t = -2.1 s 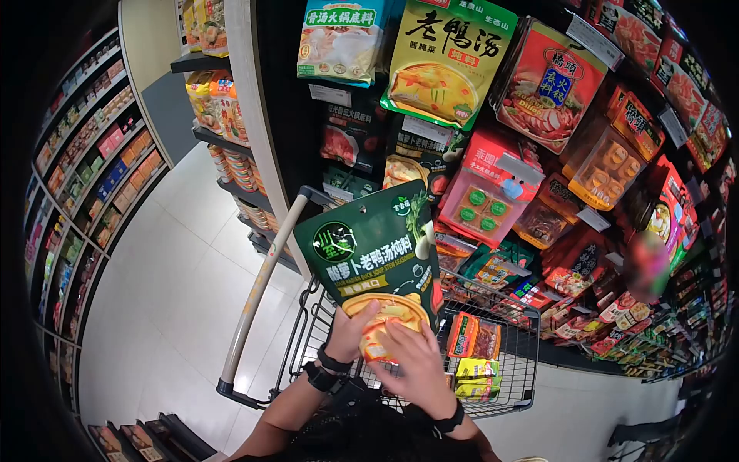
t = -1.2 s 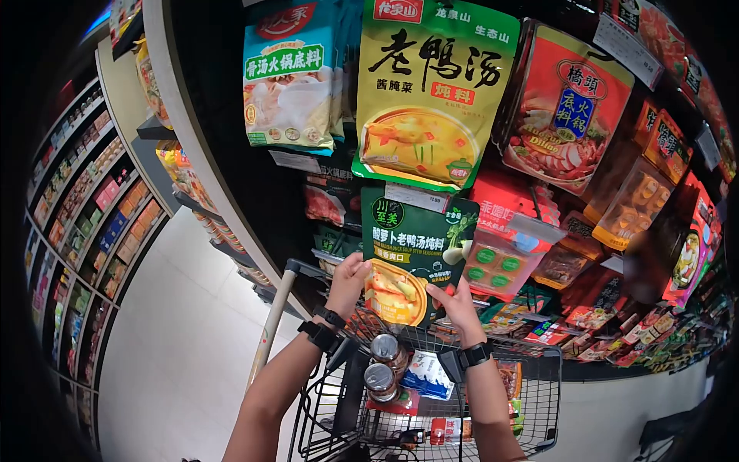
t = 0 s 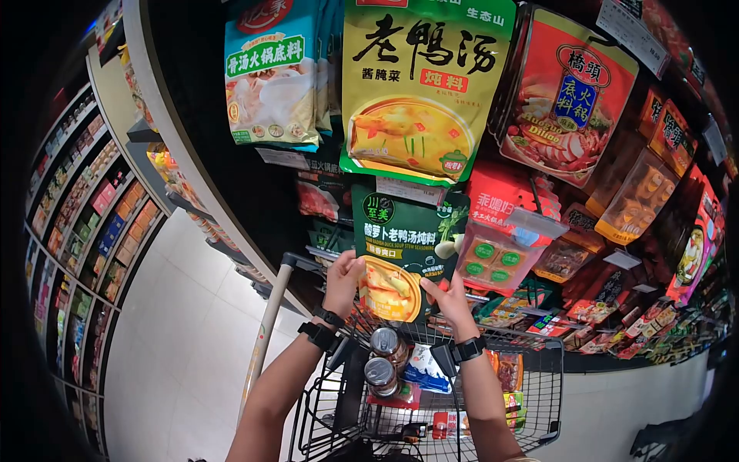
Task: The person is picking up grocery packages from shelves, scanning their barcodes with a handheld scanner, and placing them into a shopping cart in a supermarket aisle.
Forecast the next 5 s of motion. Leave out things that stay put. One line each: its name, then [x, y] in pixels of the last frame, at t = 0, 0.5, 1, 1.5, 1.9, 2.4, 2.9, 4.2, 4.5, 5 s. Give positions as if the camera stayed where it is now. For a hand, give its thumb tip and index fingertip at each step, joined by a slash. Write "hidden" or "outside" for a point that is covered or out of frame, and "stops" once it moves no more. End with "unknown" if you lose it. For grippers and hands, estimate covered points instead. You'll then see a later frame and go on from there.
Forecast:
dark green duck soup seasoning pouch: [404, 251] [405, 242] [405, 242] [409, 228] stops
left hand: [362, 256]/[365, 250] [361, 244]/[365, 238] [361, 241]/[364, 234] [334, 272]/[340, 263] [288, 369]/[296, 359] [267, 410]/[243, 380] [262, 409]/[244, 382] [260, 399]/[244, 392] stops
right hand: [423, 277]/[430, 266] [421, 266]/[429, 255] [422, 262]/[427, 252] [420, 233]/[423, 228] [420, 280]/[436, 270] [529, 410]/[534, 407] [531, 435]/[548, 428] [533, 434]/[542, 429] stops

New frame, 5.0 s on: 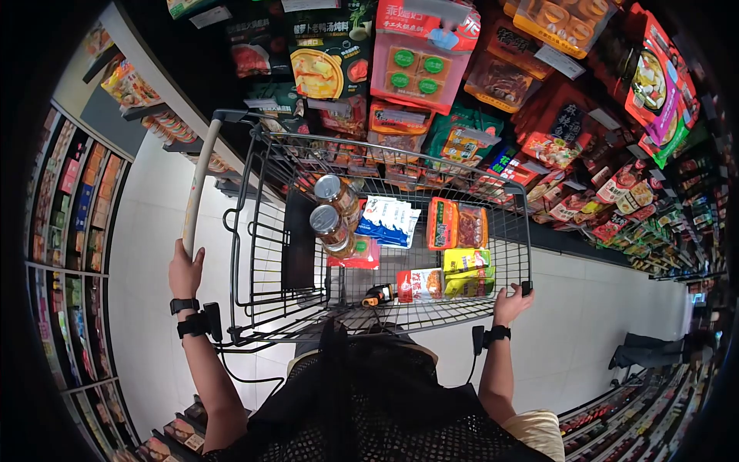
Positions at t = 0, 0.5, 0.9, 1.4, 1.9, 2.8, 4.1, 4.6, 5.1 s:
wire shopping cart: [369, 241] [370, 242] [375, 250] [373, 262] [357, 275] [344, 285] [344, 268] stops
orange hot pot base packet: [457, 224] [457, 224] [457, 224] [457, 224] [457, 224] [457, 224] [441, 269] [467, 262] [436, 277]
left hand: [200, 246]/[185, 242] [200, 244]/[186, 242] [193, 245]/[182, 244] [230, 334]/[216, 294] outside [352, 430]/[338, 424] [356, 302]/[355, 313] [362, 278]/[364, 287] [400, 318]/[415, 287]
right hand: [506, 288]/[514, 283] [519, 274]/[520, 276] [515, 289]/[516, 291] [504, 317]/[506, 316] [495, 333]/[497, 332] [480, 348]/[484, 346] [415, 277]/[420, 278] [473, 273]/[470, 271] [474, 279]/[477, 266]

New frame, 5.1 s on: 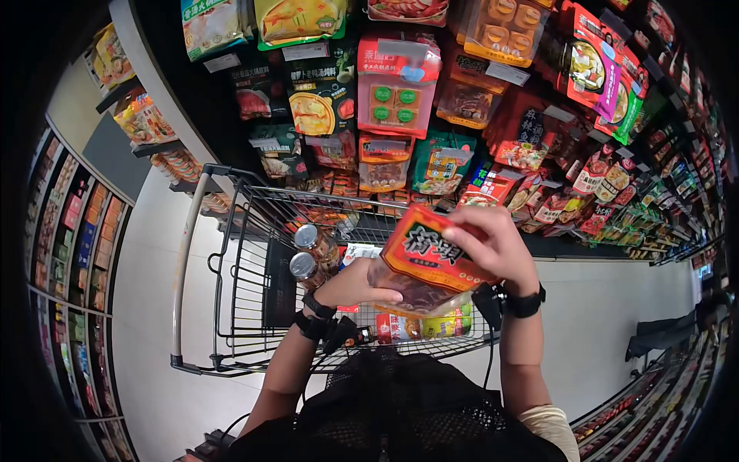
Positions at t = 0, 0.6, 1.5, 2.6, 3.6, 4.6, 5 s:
orange hot pot base packet: [427, 264] [389, 233] [391, 247] [235, 394] [262, 315] [368, 258] [406, 250]
black handheld barcode scanner: [363, 336] [363, 336] [363, 336] [348, 342] [399, 278] [433, 280] [451, 276]
left hand: [399, 295]/[409, 269] [368, 259]/[377, 252] [358, 254]/[362, 246] [245, 373]/[262, 374] [290, 298]/[299, 307] [330, 246]/[353, 252] [386, 255]/[369, 248]
right hand: [448, 230]/[450, 224] [419, 258]/[415, 243] [402, 280]/[408, 261] [328, 337]/[346, 323] [414, 319]/[392, 299] [428, 290]/[417, 271] [438, 281]/[436, 270]

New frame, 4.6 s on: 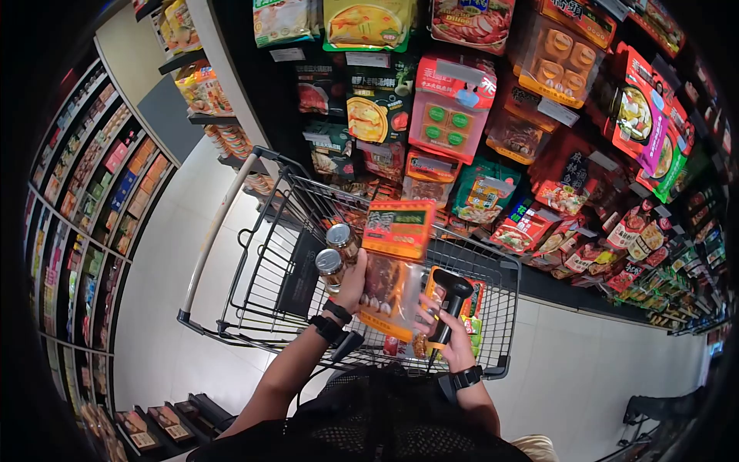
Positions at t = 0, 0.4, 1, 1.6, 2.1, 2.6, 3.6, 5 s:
orange hot pot base packet: [393, 268] [430, 268] [447, 274] [474, 192] [419, 193] [425, 186] [428, 179] [431, 181]
black handheld barcode scanner: [448, 303] [467, 303] [462, 319] [469, 308] [461, 320] [448, 321] [444, 320] [472, 310]
left hand: [359, 248]/[379, 260] [408, 268]/[395, 258] [465, 238]/[467, 233] [476, 183]/[474, 180] [414, 181]/[409, 179] [421, 172]/[416, 171] [422, 164]/[423, 163] [435, 275]/[431, 272]
right hand: [440, 311]/[435, 290] [453, 304]/[454, 294] [454, 308]/[461, 301] [460, 311]/[463, 299] [452, 320]/[455, 310] [439, 321]/[440, 322] [437, 318]/[437, 319] [470, 306]/[469, 298]

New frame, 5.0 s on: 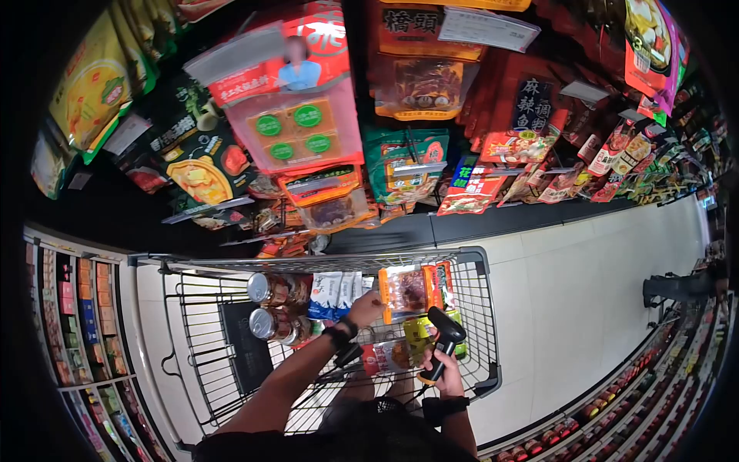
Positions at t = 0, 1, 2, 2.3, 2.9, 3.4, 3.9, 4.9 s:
orange hot pot base packet: [413, 291] [421, 291] [372, 330] [363, 350] [342, 326] [307, 367] [242, 372] [333, 282]
black handheld barcode scanner: [442, 341] [453, 338] [441, 369] [405, 401] [427, 415] [417, 410] [363, 445] [437, 359]
left hand: [385, 303]/[380, 297] [412, 290]/[413, 286] [302, 419]/[308, 364] [317, 419]/[326, 364] [279, 357]/[290, 329] [257, 365]/[290, 377] [227, 379]/[230, 385] [328, 334]/[313, 328]
right hand: [436, 349]/[434, 331] [449, 343]/[441, 338] [421, 400]/[418, 351] [390, 438]/[391, 381] [410, 446]/[413, 382] [411, 444]/[396, 397] outside/[359, 445] [429, 353]/[424, 351]

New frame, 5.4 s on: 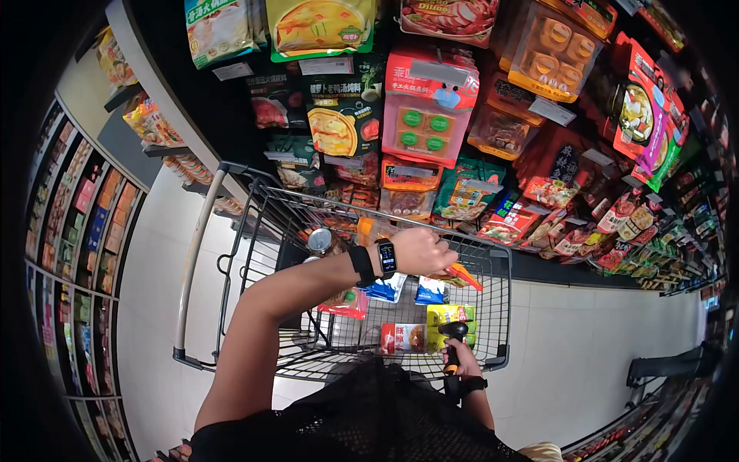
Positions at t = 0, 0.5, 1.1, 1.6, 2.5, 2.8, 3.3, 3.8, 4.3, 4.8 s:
orange hot pot base packet: [433, 256] [464, 209] [410, 204] [407, 195] [409, 187] [409, 186] [407, 186] [411, 189] stops
black handheld barcode scanner: [454, 343] [450, 368] [451, 368] [450, 366] [452, 362] [453, 358] [454, 351] [457, 350] [467, 348] [489, 338]
left hand: [443, 270]/[437, 253] [459, 191]/[448, 194] [403, 189]/[402, 188] [398, 182]/[399, 180] [392, 167]/[394, 166] [391, 170]/[392, 168] [394, 168]/[392, 168] [398, 181]/[383, 188] [373, 184]/[371, 183] [299, 320]/[292, 313]
right hand: [447, 337]/[447, 341] [446, 365]/[444, 369] [443, 364]/[442, 373] [445, 362]/[443, 372] [448, 359]/[446, 369] [449, 356]/[446, 364] [452, 350]/[453, 361] [452, 346]/[451, 353] [465, 343]/[457, 348] [485, 337]/[478, 338]

